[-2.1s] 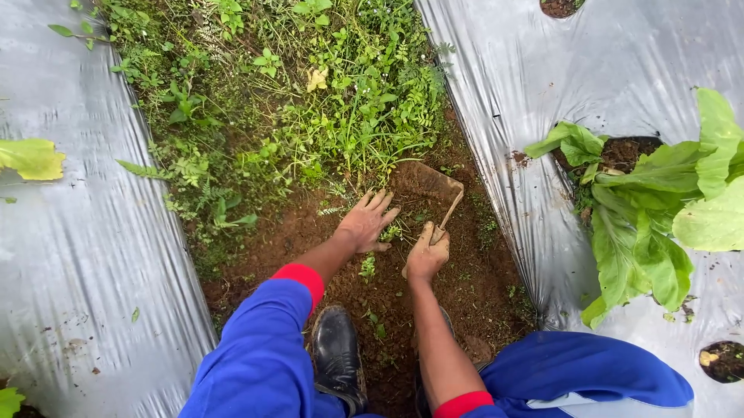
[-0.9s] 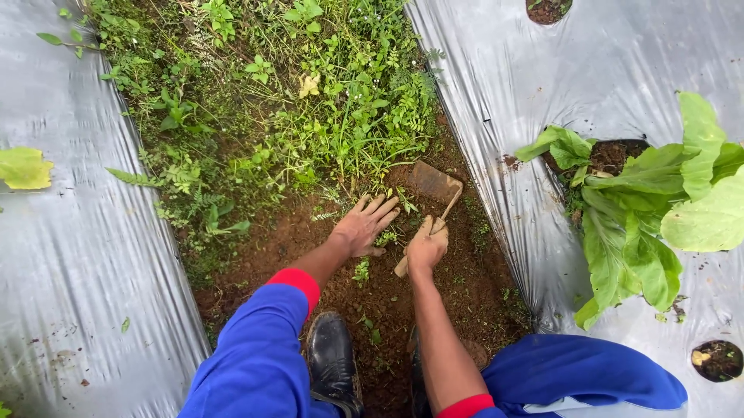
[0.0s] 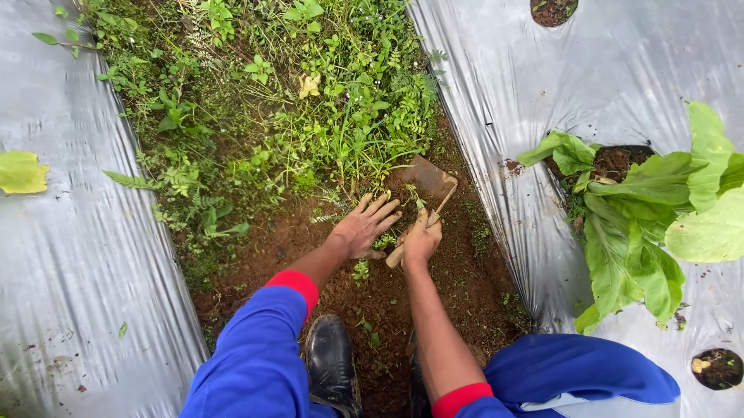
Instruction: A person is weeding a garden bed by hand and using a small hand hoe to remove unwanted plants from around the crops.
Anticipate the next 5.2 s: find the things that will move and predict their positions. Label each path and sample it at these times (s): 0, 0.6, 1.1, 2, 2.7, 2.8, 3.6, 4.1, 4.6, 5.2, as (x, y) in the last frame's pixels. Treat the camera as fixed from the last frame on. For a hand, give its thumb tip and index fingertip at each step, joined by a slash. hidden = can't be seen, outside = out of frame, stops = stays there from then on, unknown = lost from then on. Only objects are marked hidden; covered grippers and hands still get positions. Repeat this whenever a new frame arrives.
small hand hoe with wooden handle: (441, 203) (422, 239) (377, 180) (400, 202) (404, 199) (406, 201) (413, 194) (420, 233) (394, 268) (414, 230)
bunch of pulled green weeds: (384, 240) (373, 246) (367, 254) (366, 264) (381, 248) (384, 246) (380, 257) (378, 266) (374, 265) (364, 198)
left hand: (385, 258)/(400, 217) (353, 249)/(396, 229) (353, 261)/(392, 239) (364, 261)/(396, 242) (369, 264)/(402, 244) (370, 261)/(403, 240) (363, 267)/(394, 235) (362, 270)/(399, 245) (359, 271)/(393, 249) (369, 214)/(366, 196)
right hand: (422, 212)/(419, 223) (406, 255)/(403, 266) (391, 195)/(390, 210) (397, 218)/(399, 231) (402, 210)/(415, 221) (404, 217)/(413, 229) (407, 205)/(411, 221) (413, 245)/(404, 260) (383, 268)/(370, 282) (405, 243)/(398, 257)

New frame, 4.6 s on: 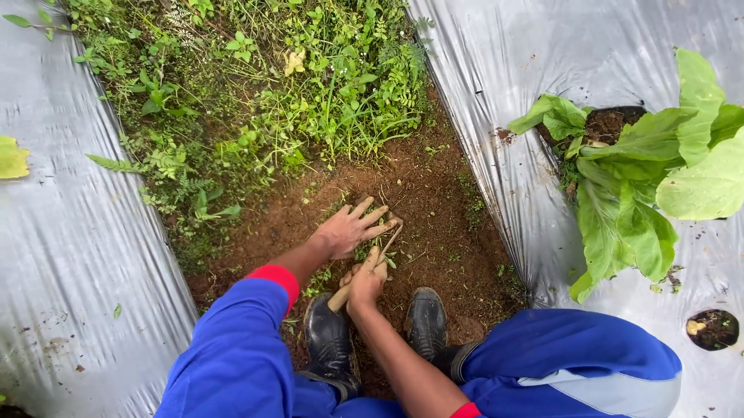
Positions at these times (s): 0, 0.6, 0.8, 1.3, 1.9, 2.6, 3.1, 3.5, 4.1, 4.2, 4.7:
small hand hoe with wooden handle: (387, 244) (407, 205) (412, 209) (427, 202) (436, 214) (436, 214) (446, 223) (442, 227) stops
bunch of pulled green weeds: (367, 242) (354, 174) (351, 170) (334, 199) (355, 202) (371, 173) (404, 208) (389, 208) (351, 215) (351, 219) (333, 231)
left hand: (353, 248)/(385, 224) (360, 190)/(356, 172) (357, 187)/(350, 161) (324, 209)/(331, 184) (349, 196)/(342, 172) (362, 168)/(360, 163) (392, 234)/(405, 184) (378, 221)/(382, 196) (340, 248)/(347, 202) (330, 273)/(350, 211) (307, 268)/(347, 212)
right hand: (377, 243)/(364, 259) (398, 218)/(391, 232) (405, 220)/(398, 234) (416, 215)/(407, 230) (431, 220)/(419, 230) (427, 218)/(417, 230) (438, 226)/(428, 237) (438, 228)/(425, 238) (430, 229)/(420, 241) (428, 230)/(442, 241) (346, 196)/(359, 185)

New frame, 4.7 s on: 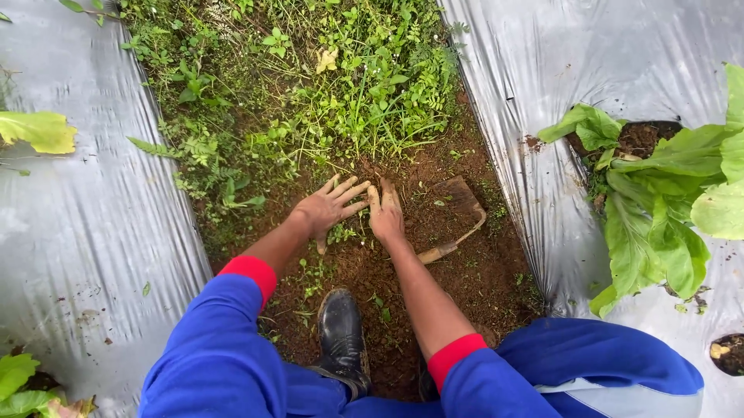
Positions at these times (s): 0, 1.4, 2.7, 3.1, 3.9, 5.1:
small hand hoe with wooden handle: (464, 232) (464, 232) (461, 230) (462, 215) (467, 232) (467, 232)
bunch of pulled green weeds: (352, 223) (391, 223) (381, 214) (382, 178) (380, 237) (383, 234)
left hand: (324, 257)/(368, 205) (367, 230)/(382, 209) (350, 204)/(379, 185) (350, 171)/(372, 154) (359, 232)/(397, 231) (364, 232)/(378, 216)
right hand: (368, 189)/(380, 180) (438, 237)/(463, 246) (445, 236)/(449, 235) (450, 221)/(453, 220) (380, 192)/(376, 183) (396, 192)/(399, 183)

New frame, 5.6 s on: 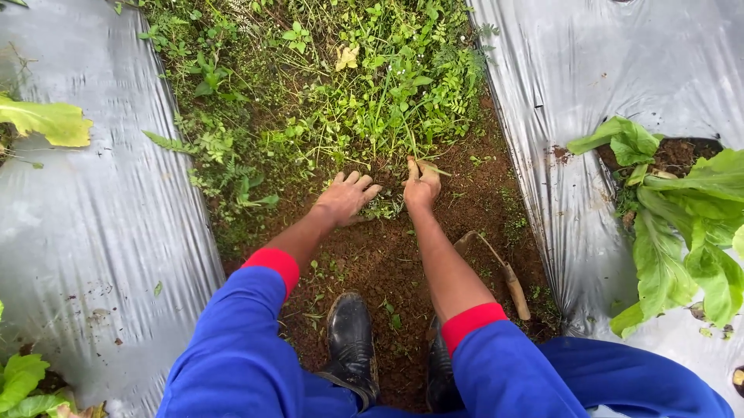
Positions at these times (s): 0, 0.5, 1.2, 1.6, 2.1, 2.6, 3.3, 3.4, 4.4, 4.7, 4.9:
bunch of pulled green weeds: (378, 208) (387, 219) (390, 220) (382, 226) (380, 225) (385, 226) (387, 227) (389, 227) (377, 223) stops
left hand: (361, 216)/(374, 190) (366, 226)/(386, 204) (372, 228)/(393, 184) (365, 228)/(387, 204) (365, 222)/(383, 203) (367, 226)/(387, 202) (364, 230)/(387, 199) (369, 235)/(389, 202) (359, 216)/(389, 199) (359, 216)/(390, 191) (366, 222)/(385, 175)
right hand: (410, 163)/(411, 162) (425, 174)/(413, 180) (415, 182)/(420, 182) (396, 178)/(403, 161) (397, 186)/(401, 184) (412, 187)/(422, 179) (398, 165)/(412, 163) (403, 160)/(416, 161) (435, 152)/(437, 152) (429, 151)/(432, 153) (384, 196)/(395, 195)

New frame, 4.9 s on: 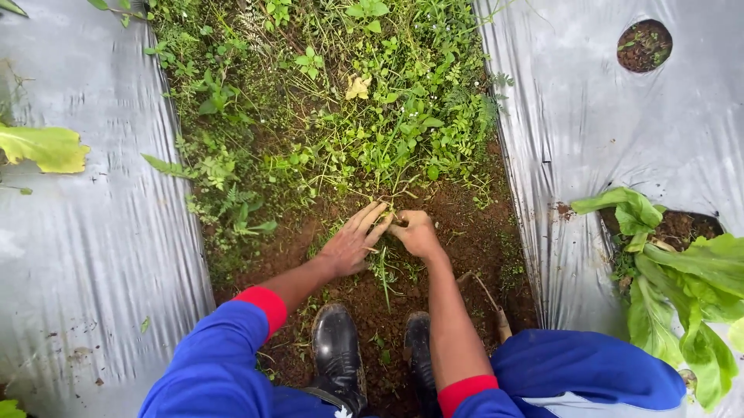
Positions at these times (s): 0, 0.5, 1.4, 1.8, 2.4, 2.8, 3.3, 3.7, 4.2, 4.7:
bunch of pulled green weeds: (380, 264) (380, 264) (380, 264) (380, 264) (396, 253) (394, 251) (390, 249) (399, 251) (378, 265) (379, 262)
long-bladed grass tuft: hidden hidden hidden hidden (396, 167) (396, 167) (396, 167) (396, 167) (396, 167) (380, 176)
left hand: (368, 261)/(393, 218) (364, 267)/(389, 238) (366, 263)/(390, 237) (364, 257)/(393, 229) (372, 254)/(397, 220) (372, 252)/(395, 219) (372, 257)/(386, 221) (373, 249)/(393, 218) (367, 264)/(397, 219) (352, 255)/(376, 225)
right hand: (388, 234)/(399, 234) (387, 191)/(403, 184) (406, 192)/(412, 198) (411, 189)/(415, 189) (408, 193)/(406, 195) (413, 197)/(408, 201) (394, 191)/(392, 200) (460, 206)/(448, 210) (377, 245)/(373, 233) (374, 188)/(372, 190)

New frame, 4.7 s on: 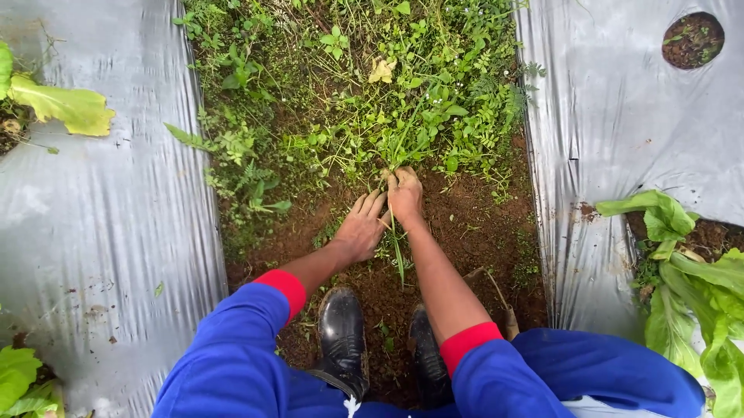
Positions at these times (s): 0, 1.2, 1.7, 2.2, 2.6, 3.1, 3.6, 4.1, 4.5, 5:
long-bladed grass tuft: (398, 160) (408, 161) (415, 178) (380, 198) (366, 192) (366, 192) (366, 192) hidden hidden hidden
left hand: (364, 239)/(391, 212) (368, 237)/(392, 217) (366, 236)/(394, 220) (370, 254)/(389, 223) (380, 257)/(392, 214) stops
right hand: (390, 174)/(389, 177) (400, 171)/(391, 189) (404, 200)/(406, 198) (396, 224)/(390, 217) (380, 183)/(400, 179) (399, 201)/(401, 197) (400, 194)/(395, 191) (379, 183)/(392, 163) (409, 188)/(416, 182) (401, 198)/(405, 190)

